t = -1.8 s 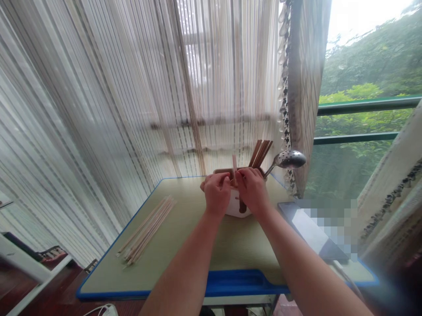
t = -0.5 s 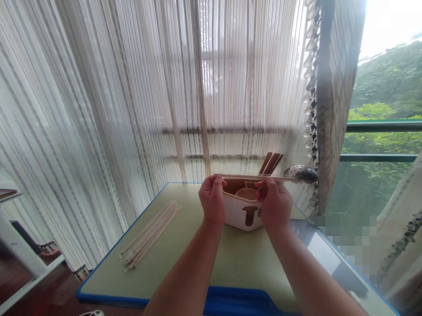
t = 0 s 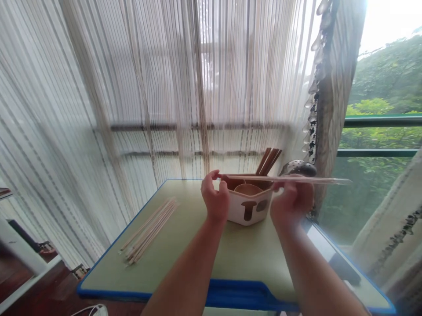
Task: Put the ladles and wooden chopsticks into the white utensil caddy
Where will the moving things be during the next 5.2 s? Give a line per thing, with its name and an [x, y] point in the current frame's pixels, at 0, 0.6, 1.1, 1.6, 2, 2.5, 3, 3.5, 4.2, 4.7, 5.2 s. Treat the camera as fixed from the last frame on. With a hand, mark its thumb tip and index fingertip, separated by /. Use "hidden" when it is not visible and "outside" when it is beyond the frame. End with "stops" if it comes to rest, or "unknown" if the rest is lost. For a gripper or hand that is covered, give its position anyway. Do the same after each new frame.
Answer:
wrapped light wooden chopsticks: [280, 179] [241, 185] [240, 183] [236, 184] stops
wrapped light wooden chopsticks: hidden hidden hidden hidden hidden hidden hidden [169, 235] [183, 221] [197, 231] [203, 225]
left hand: [221, 183]/[220, 173] [231, 181]/[233, 178] [241, 181]/[241, 181] [237, 181]/[233, 182] [235, 183]/[232, 183] [184, 229]/[185, 225] [177, 232]/[177, 226] [173, 236]/[178, 234] [182, 226]/[188, 218] [198, 233]/[203, 229] [195, 232]/[199, 227]
right hand: [289, 180]/[283, 182] [243, 190]/[242, 193] [243, 191]/[241, 195] [242, 193]/[241, 193] [243, 194]/[242, 193] [220, 229]/[218, 218] [195, 237]/[198, 224] [207, 239]/[205, 228] [209, 231]/[209, 226] [213, 224]/[212, 224] [213, 225]/[211, 222]

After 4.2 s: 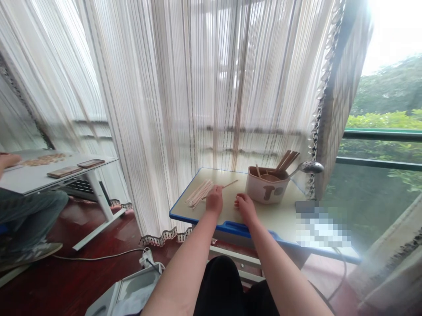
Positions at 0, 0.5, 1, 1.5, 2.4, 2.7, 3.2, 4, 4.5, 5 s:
wrapped light wooden chopsticks: [221, 189] [230, 195] [233, 192] [235, 188] [258, 157] [258, 160] [256, 167] [259, 172] stops
left hand: [221, 191]/[223, 188] [230, 196]/[233, 196] [228, 196]/[230, 194] [233, 191]/[235, 187] [264, 159]/[261, 157] [265, 164]/[262, 163] [262, 161]/[257, 160] [262, 166]/[259, 164] stops
right hand: [238, 196]/[237, 195] [241, 191]/[239, 193] [241, 192]/[239, 192] [243, 187]/[239, 188] [265, 176]/[263, 172] [265, 177]/[262, 176] [265, 177]/[263, 178] [265, 177]/[263, 178] [265, 176]/[262, 175] [265, 178]/[262, 173]

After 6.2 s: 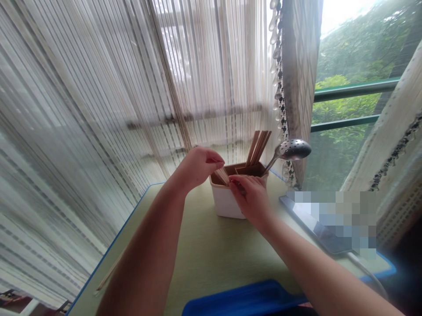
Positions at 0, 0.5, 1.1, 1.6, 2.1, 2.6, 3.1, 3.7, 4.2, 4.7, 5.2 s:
wrapped light wooden chopsticks: hidden hidden hidden hidden hidden hidden hidden [175, 221] [211, 219] [214, 206] [251, 153]
left hand: [225, 165]/[225, 166] [224, 171]/[223, 165] [226, 170]/[223, 173] [214, 148]/[204, 146] [171, 241]/[169, 232] [169, 244]/[158, 236] [163, 246]/[164, 237] [169, 236]/[174, 229] [196, 236]/[199, 232] [203, 234]/[207, 220] [210, 237]/[213, 227]
right hand: [233, 184]/[230, 179] [235, 182]/[233, 179] [235, 184]/[232, 178] [239, 196]/[230, 189] [212, 221]/[208, 216] [212, 226]/[211, 221] [212, 227]/[214, 229] [212, 223]/[216, 229] [211, 227]/[211, 223] [211, 216]/[209, 220] [260, 145]/[255, 159]

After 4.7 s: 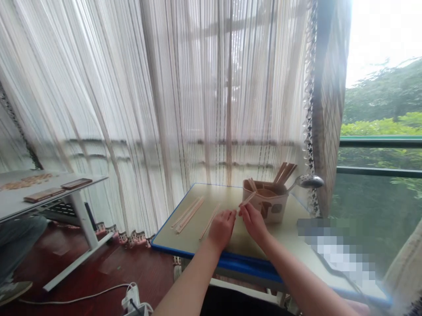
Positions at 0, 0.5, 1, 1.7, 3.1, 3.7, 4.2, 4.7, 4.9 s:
wrapped light wooden chopsticks: [245, 203] [274, 175] [279, 188] [279, 192] [257, 185] [253, 185] stops
left hand: [234, 218]/[237, 211] [238, 221]/[241, 216] [252, 188]/[251, 183] [256, 178]/[251, 173] [253, 181]/[253, 180] [257, 179]/[252, 181] unknown
right hand: [243, 207]/[240, 210] [281, 171]/[277, 178] [284, 187]/[281, 191] [283, 186]/[282, 191] [261, 189]/[260, 189] [255, 191]/[254, 186] [256, 191]/[257, 189] stops

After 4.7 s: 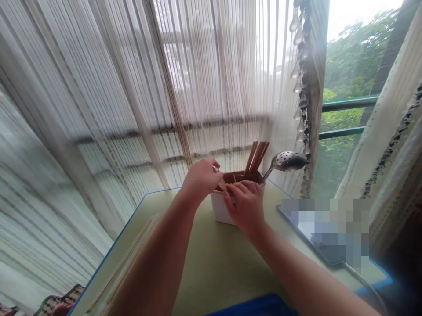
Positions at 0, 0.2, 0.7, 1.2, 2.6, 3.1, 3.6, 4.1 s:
thin wrapped wooden chopstick: hidden hidden hidden [156, 238] [178, 151] [204, 165] [211, 171] [212, 170]
left hand: [220, 173]/[220, 168] [225, 172]/[219, 168] [189, 153]/[178, 147] [177, 213]/[175, 214] [159, 135]/[163, 140] [199, 151]/[198, 154] [212, 170]/[211, 171] [211, 175]/[211, 174]
right hand: [227, 193]/[226, 186] [228, 192]/[227, 187] [227, 216]/[220, 210] [206, 236]/[198, 224] [225, 219]/[220, 209] [239, 198]/[232, 192] [218, 150]/[215, 148] [212, 158]/[207, 159]

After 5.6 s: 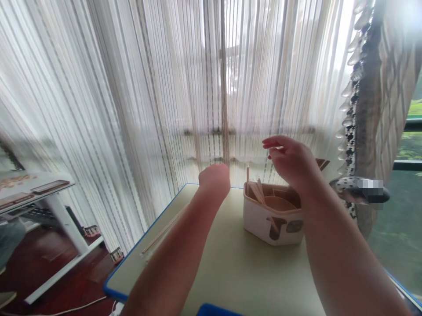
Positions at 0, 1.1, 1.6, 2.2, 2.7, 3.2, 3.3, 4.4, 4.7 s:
wrapped pale wooden chopsticks: hidden [172, 221] [182, 212] [201, 212] [271, 152] [258, 164] [256, 166] [251, 180] [249, 180]
left hand: [226, 180]/[225, 181] [168, 231]/[173, 230] [173, 224]/[177, 218] [199, 222]/[201, 212] [253, 171]/[254, 168] [239, 180]/[241, 176] [238, 182]/[240, 178] [248, 190]/[251, 190] [247, 189]/[248, 189]
right hand: [274, 150]/[262, 144] [199, 215]/[191, 208] [199, 212]/[197, 211] [203, 198]/[204, 201] [283, 140]/[280, 152] [261, 150]/[261, 159] [259, 152]/[260, 160] [249, 165]/[249, 172] [252, 164]/[250, 165]

